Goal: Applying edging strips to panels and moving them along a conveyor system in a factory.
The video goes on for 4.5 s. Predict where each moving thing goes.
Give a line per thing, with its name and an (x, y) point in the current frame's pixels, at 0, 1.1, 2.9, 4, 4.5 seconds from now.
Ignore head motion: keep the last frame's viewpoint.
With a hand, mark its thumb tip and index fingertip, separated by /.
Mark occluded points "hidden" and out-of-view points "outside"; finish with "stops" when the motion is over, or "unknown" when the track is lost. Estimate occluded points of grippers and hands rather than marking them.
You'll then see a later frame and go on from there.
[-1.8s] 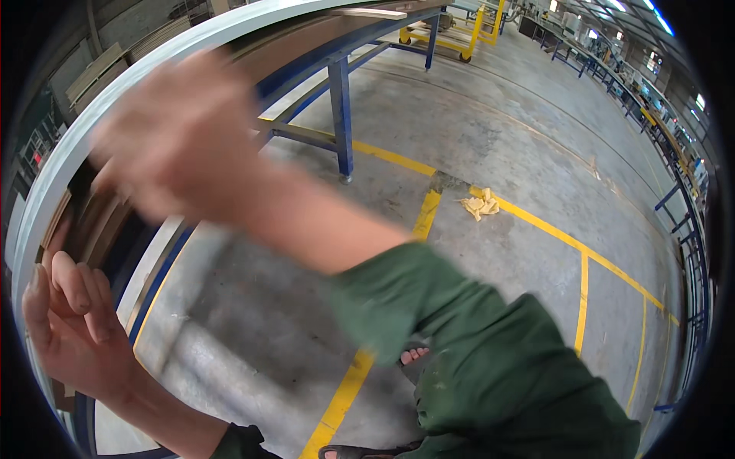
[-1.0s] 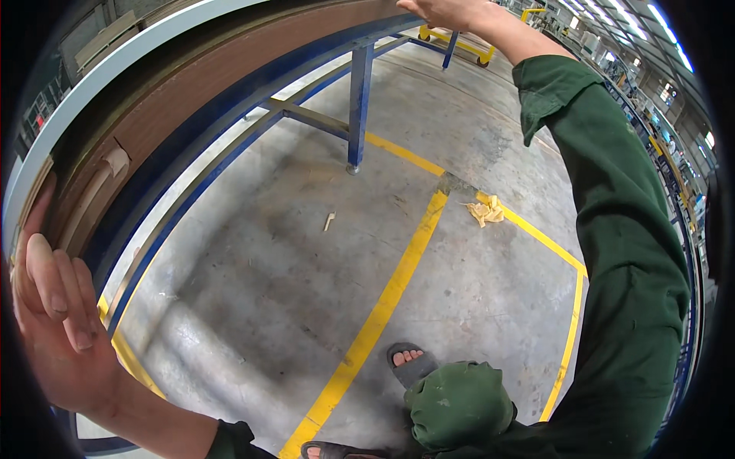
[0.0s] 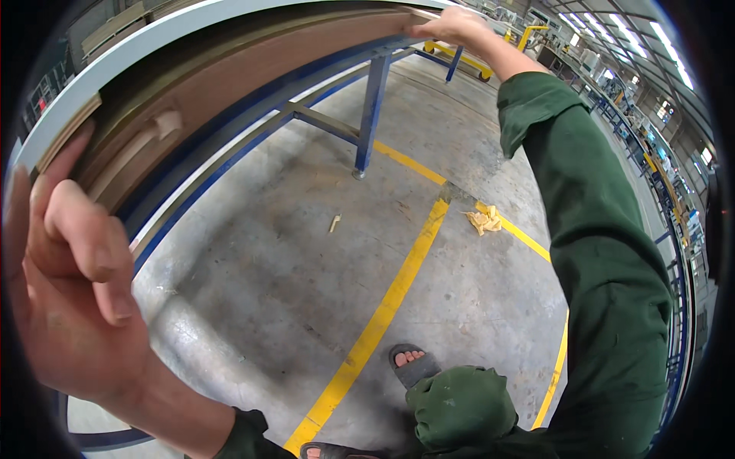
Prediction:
long plywood strip: (423, 14) (417, 10) hidden outside (159, 383)
long plywood strip: (69, 132) (99, 137) (171, 89) (171, 89) (155, 71)
right hand: (411, 38)/(438, 26) (425, 34)/(444, 28) (412, 42)/(400, 27) (278, 258)/(277, 160) (146, 86)/(194, 76)

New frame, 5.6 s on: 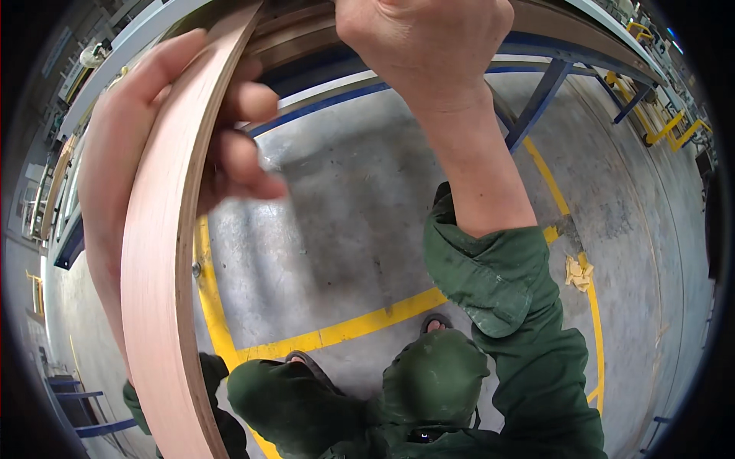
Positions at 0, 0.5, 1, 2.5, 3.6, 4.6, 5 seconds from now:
long plywood strip: (161, 229) (205, 153) (46, 242) (81, 169) (306, 105) (236, 352) (225, 374)
long plywood strip: hidden outside hidden (568, 33) (605, 383) (476, 271) (482, 291)
left hand: (182, 43)/(254, 73) (301, 354)/(215, 368) unknown
right hand: outside outside outside (631, 155)/(662, 139) (631, 435)/(634, 422) (557, 245)/(554, 242) (458, 284)/(466, 282)

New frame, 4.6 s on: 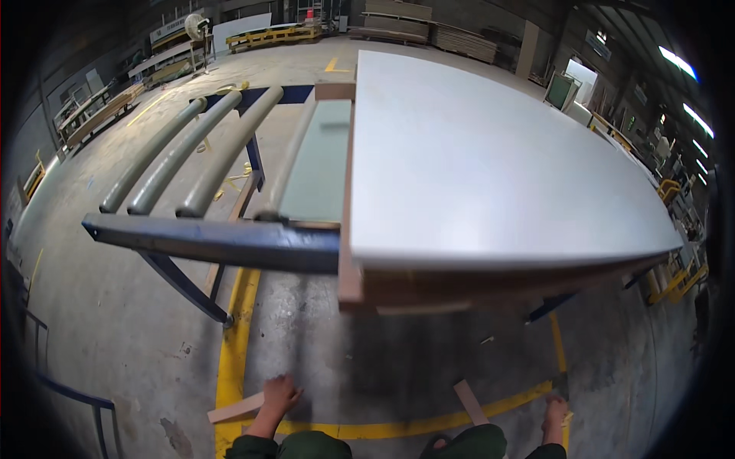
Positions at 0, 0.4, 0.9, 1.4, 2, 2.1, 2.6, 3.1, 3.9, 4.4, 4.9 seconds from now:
large white panel: (494, 166) (494, 166) (494, 166) (494, 166) (494, 166) (494, 166) (494, 166) (494, 166) (494, 166) (494, 166) (528, 145)
long plywood strip: (241, 407) (228, 424) stops
long plywood strip: (471, 404) (488, 421) (527, 450) stops
left hand: (304, 393)/(289, 380) (249, 457)/(241, 455) (88, 420)/(92, 430) (74, 265)/(78, 284) (59, 251)/(61, 268) (56, 253)/(59, 268) (33, 229)/(34, 239) (77, 152)/(76, 159) (220, 49)/(219, 53) (295, 46)/(297, 48) (411, 69)/(437, 67)
right hand: (550, 397)/(549, 394) (504, 420)/(504, 419) (381, 450)/(367, 449) (361, 289)/(331, 321) (240, 253)/(227, 273) (200, 235)/(188, 251) (103, 135)/(98, 141) (149, 104)/(146, 107) (203, 76)/(205, 78) (292, 64)/(292, 67) (355, 94)/(354, 110)

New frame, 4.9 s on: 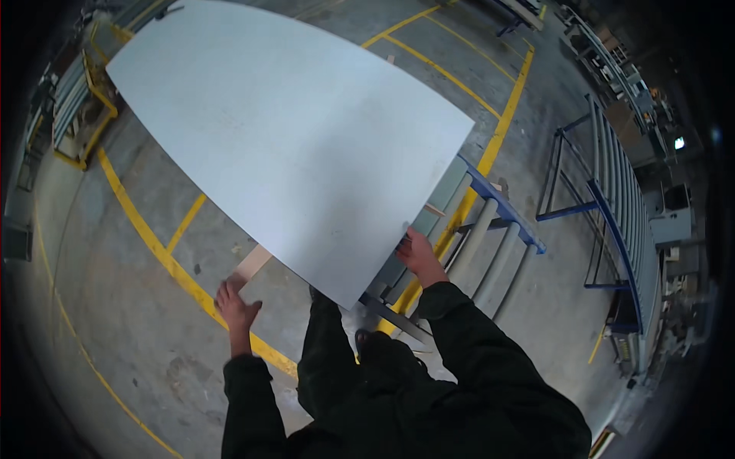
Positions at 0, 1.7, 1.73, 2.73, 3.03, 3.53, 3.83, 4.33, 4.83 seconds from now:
large white panel: (287, 132) (295, 137) (295, 137) (295, 137) (294, 143) (312, 144) (304, 161) (322, 172) (322, 175)
long plywood strip: (249, 266) (436, 289) (446, 289) (448, 327) (461, 322) stops
left hand: (261, 303)/(235, 277) (393, 328)/(381, 312) (386, 325)/(375, 316) (311, 316)/(310, 321) (313, 292)/(319, 300) (353, 320)/(347, 328) (431, 259)/(426, 269) (442, 211)/(443, 216) (444, 220)/(441, 224)
right hand: (412, 225)/(405, 229) (442, 288)/(440, 284) (448, 286)/(447, 282) (453, 326)/(455, 334) (454, 261)/(465, 255) (445, 172)/(439, 181) (434, 168)/(422, 176) (434, 166)/(422, 170) (435, 164)/(423, 165)

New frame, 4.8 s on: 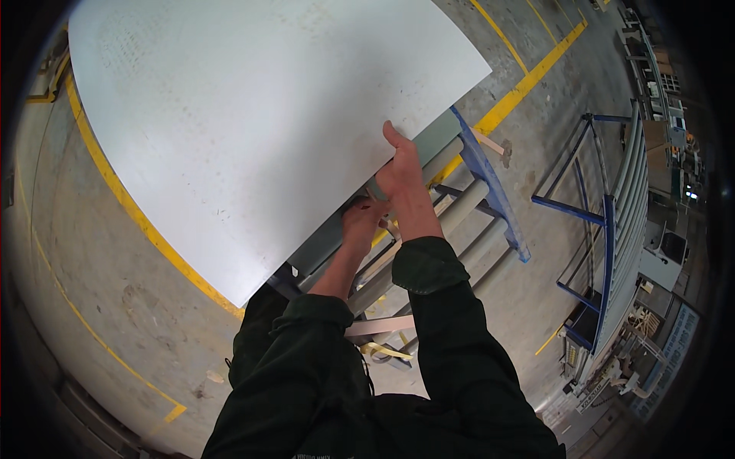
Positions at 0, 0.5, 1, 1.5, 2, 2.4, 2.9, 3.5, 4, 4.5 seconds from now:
large white panel: (253, 103) (261, 113) (262, 124) (263, 91) (272, 66) (262, 72) (238, 85) (272, 77) (273, 80) (234, 57)
short plywood piece: (377, 200) (375, 296) (207, 299) (209, 293) (204, 292) (205, 273) (200, 272) (205, 267) (211, 267) (216, 268)
left hand: (387, 203)/(384, 206) (387, 316)/(388, 309) (219, 292)/(222, 287) (230, 286)/(233, 283) (214, 288)/(222, 292) (220, 272)/(214, 275) (222, 279)/(211, 273) (227, 277)/(215, 268) (226, 275)/(221, 267) (232, 274)/(227, 267)
right hand: (388, 121)/(370, 117) (393, 123)/(378, 118) (385, 117)/(370, 114) (393, 124)/(377, 128) stops

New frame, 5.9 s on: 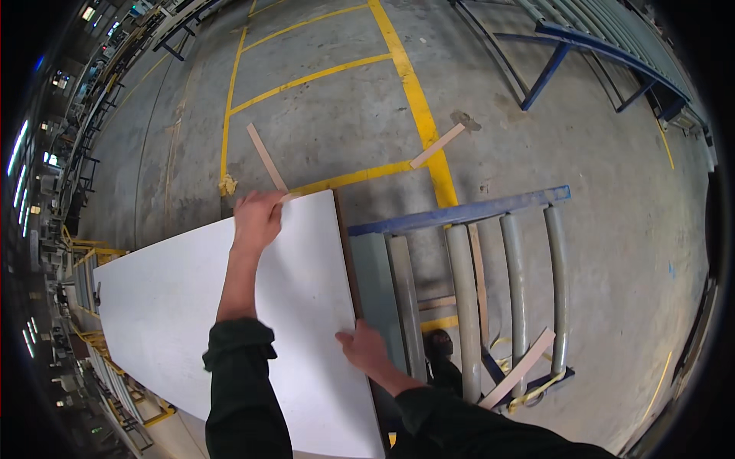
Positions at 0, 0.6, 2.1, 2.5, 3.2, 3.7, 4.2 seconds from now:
large white panel: (235, 321) (247, 294) (251, 338) (259, 371) (240, 353) (239, 340) (238, 343)
short plywood piece: (285, 199) (328, 190) (392, 454) (384, 458) stops
left hand: (276, 205)/(285, 195) (318, 195)/(322, 193) (374, 451)/(381, 443) (374, 451)/(377, 447) (372, 451)/(373, 442) stops
right hand: (339, 335)/(357, 333) (343, 337)/(360, 337) (356, 317)/(363, 312) (348, 319)/(362, 316) (344, 315)/(375, 326) (349, 317)/(374, 320) (350, 319)/(370, 322)

